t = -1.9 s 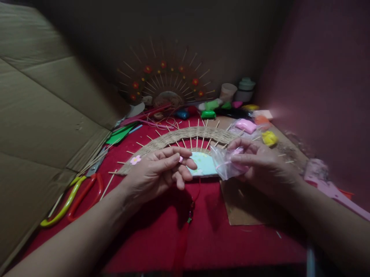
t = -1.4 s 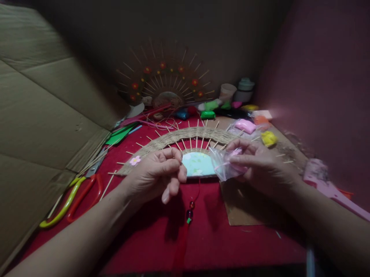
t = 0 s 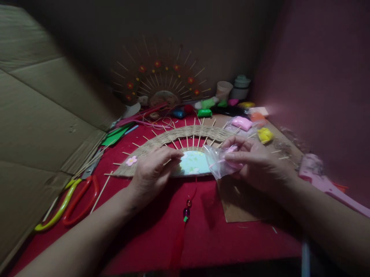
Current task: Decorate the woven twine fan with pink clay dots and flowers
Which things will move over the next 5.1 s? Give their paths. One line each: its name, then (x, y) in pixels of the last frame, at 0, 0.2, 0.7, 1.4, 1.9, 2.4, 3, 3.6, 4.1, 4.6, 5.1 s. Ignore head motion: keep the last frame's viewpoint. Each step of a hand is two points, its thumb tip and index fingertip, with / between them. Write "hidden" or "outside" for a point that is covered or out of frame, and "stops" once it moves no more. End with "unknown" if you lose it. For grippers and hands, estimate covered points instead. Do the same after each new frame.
clear plastic bag of pink clay: (223, 160) (224, 160) (223, 161) (221, 161) (218, 163) (213, 165) (210, 171) (211, 173) (207, 176) (202, 177) (206, 174)
left hand: (179, 160)/(184, 157) (179, 159)/(185, 156) (185, 162)/(189, 160) (182, 160)/(188, 160) (186, 162)/(192, 158) (193, 169)/(196, 160) (196, 167)/(195, 162) (197, 170)/(198, 159) (197, 172)/(195, 160) (186, 167)/(187, 167) (190, 169)/(196, 169)
right hand: (224, 156)/(226, 148) (224, 155)/(226, 148) (224, 156)/(226, 149) (222, 158)/(225, 150) (220, 158)/(221, 151) (215, 160)/(215, 154) (214, 167)/(213, 160) (214, 168)/(212, 161) (212, 171)/(211, 166) (208, 168)/(205, 169) (210, 166)/(206, 164)

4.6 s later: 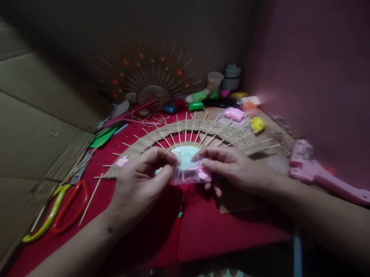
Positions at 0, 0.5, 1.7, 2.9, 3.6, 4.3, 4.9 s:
clear plastic bag of pink clay: (193, 172) (197, 168) (195, 157) (202, 167) (201, 161) (200, 165) (201, 167)
left hand: (176, 164)/(177, 163) (180, 165)/(187, 164) (189, 149)/(177, 163) (191, 163)/(189, 169) (190, 161)/(189, 164) (192, 167)/(190, 169) (197, 171)/(197, 174)
right hand: (200, 162)/(197, 163) (202, 160)/(197, 158) (203, 176)/(194, 160) (202, 163)/(208, 170) (205, 175)/(199, 159) (201, 175)/(197, 160) (201, 173)/(198, 163)

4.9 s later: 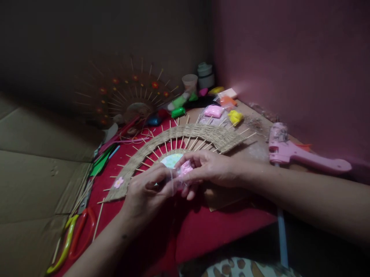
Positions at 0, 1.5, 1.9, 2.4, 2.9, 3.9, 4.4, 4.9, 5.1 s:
clear plastic bag of pink clay: (181, 175) (182, 167) (182, 167) (183, 165) (184, 166) (184, 162) (185, 158) (186, 155) (186, 154)
small pink clay ball: hidden (139, 164) (143, 164) (144, 163) (145, 166) (144, 165) (148, 162) (167, 165) hidden
left hand: (179, 180)/(180, 182) (142, 162)/(144, 157) (145, 163)/(149, 159) (148, 162)/(149, 158) (149, 168)/(147, 161) (147, 167)/(149, 162) (151, 161)/(157, 163) (165, 167)/(166, 164) (168, 163)/(170, 163)
right hand: (179, 182)/(176, 173) (184, 170)/(182, 161) (184, 168)/(182, 161) (184, 168)/(182, 159) (184, 167)/(182, 160) (183, 163)/(185, 154) (184, 160)/(185, 151) (186, 157)/(186, 149) (186, 156)/(187, 148)

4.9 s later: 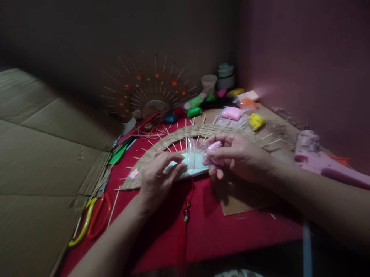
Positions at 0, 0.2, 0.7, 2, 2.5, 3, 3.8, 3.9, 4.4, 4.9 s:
clear plastic bag of pink clay: (206, 153) (207, 152) (207, 152) (199, 169) (197, 166) (194, 168) (196, 170) (196, 171) (199, 173) (199, 173)
left hand: (182, 163)/(183, 160) (185, 159)/(186, 160) (187, 163)/(190, 157) (187, 172)/(194, 172) (190, 172)/(191, 174) (187, 164)/(190, 172) (194, 174)/(198, 162) (194, 173)/(199, 166) (198, 176)/(202, 172) (195, 177)/(200, 172)
right hand: (206, 155)/(206, 147) (207, 154)/(207, 147) (207, 153)/(207, 146) (201, 158)/(196, 160) (200, 156)/(202, 161) (199, 162)/(201, 166) (201, 166)/(197, 162) (201, 170)/(196, 161) (200, 173)/(195, 159) (199, 172)/(195, 158)

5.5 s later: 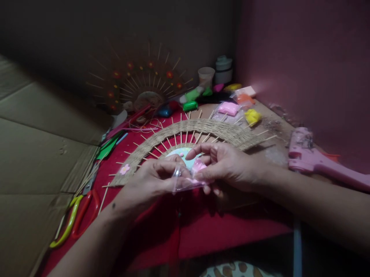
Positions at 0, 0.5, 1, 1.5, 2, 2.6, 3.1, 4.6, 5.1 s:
clear plastic bag of pink clay: (191, 175) (196, 157) (198, 155) (199, 154) (199, 149) (207, 109) (207, 124) (204, 132) (204, 134)
small pink clay piece: hidden (159, 152) (149, 153) (148, 153) hidden hidden (148, 154) (174, 158) (177, 159)
left hand: (190, 181)/(191, 186) (158, 152)/(162, 153) (157, 155)/(151, 148) (150, 147)/(151, 153) (149, 146)/(150, 153) (152, 153)/(153, 155) (152, 153)/(160, 151) (173, 159)/(175, 157) (183, 160)/(185, 159)
right hand: (196, 179)/(190, 160) (200, 161)/(195, 148) (199, 156)/(197, 146) (199, 155)/(197, 145) (203, 149)/(200, 140) (217, 112)/(211, 101) (211, 127)/(207, 117) (208, 133)/(204, 124) (209, 135)/(204, 125)

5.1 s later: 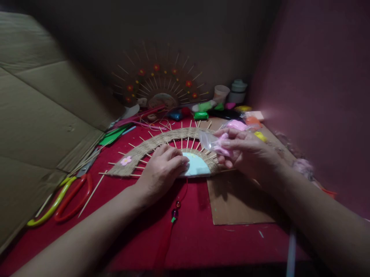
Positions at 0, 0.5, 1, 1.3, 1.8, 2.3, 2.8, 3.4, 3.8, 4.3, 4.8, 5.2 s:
clear plastic bag of pink clay: (216, 144) (215, 144) (215, 143) (213, 158) (232, 180) (217, 200) (219, 196) (220, 195) (220, 195) (222, 196) (224, 184) (224, 176)
small pink clay piece: (183, 162) (185, 163) (185, 163) (186, 162) (191, 164) (198, 167) (200, 162) (201, 161) (201, 163) (197, 162) (193, 161) hidden
left hand: (188, 164)/(190, 164) (184, 161)/(185, 159) (183, 162)/(185, 161) (184, 159)/(186, 160) (182, 159)/(183, 160) (192, 168)/(195, 167) (184, 153)/(185, 153) (186, 154)/(186, 156) (183, 154)/(185, 155) (195, 167)/(204, 162) (190, 160)/(193, 160) (189, 161)/(189, 162)
right hand: (221, 145)/(217, 135) (220, 144)/(217, 135) (220, 144)/(217, 136) (219, 161)/(210, 152) (206, 167)/(207, 167) (199, 169)/(197, 171) (201, 164)/(197, 166) (202, 163)/(199, 166) (200, 165)/(199, 167) (199, 168)/(199, 175) (203, 154)/(203, 164) (208, 146)/(205, 156)

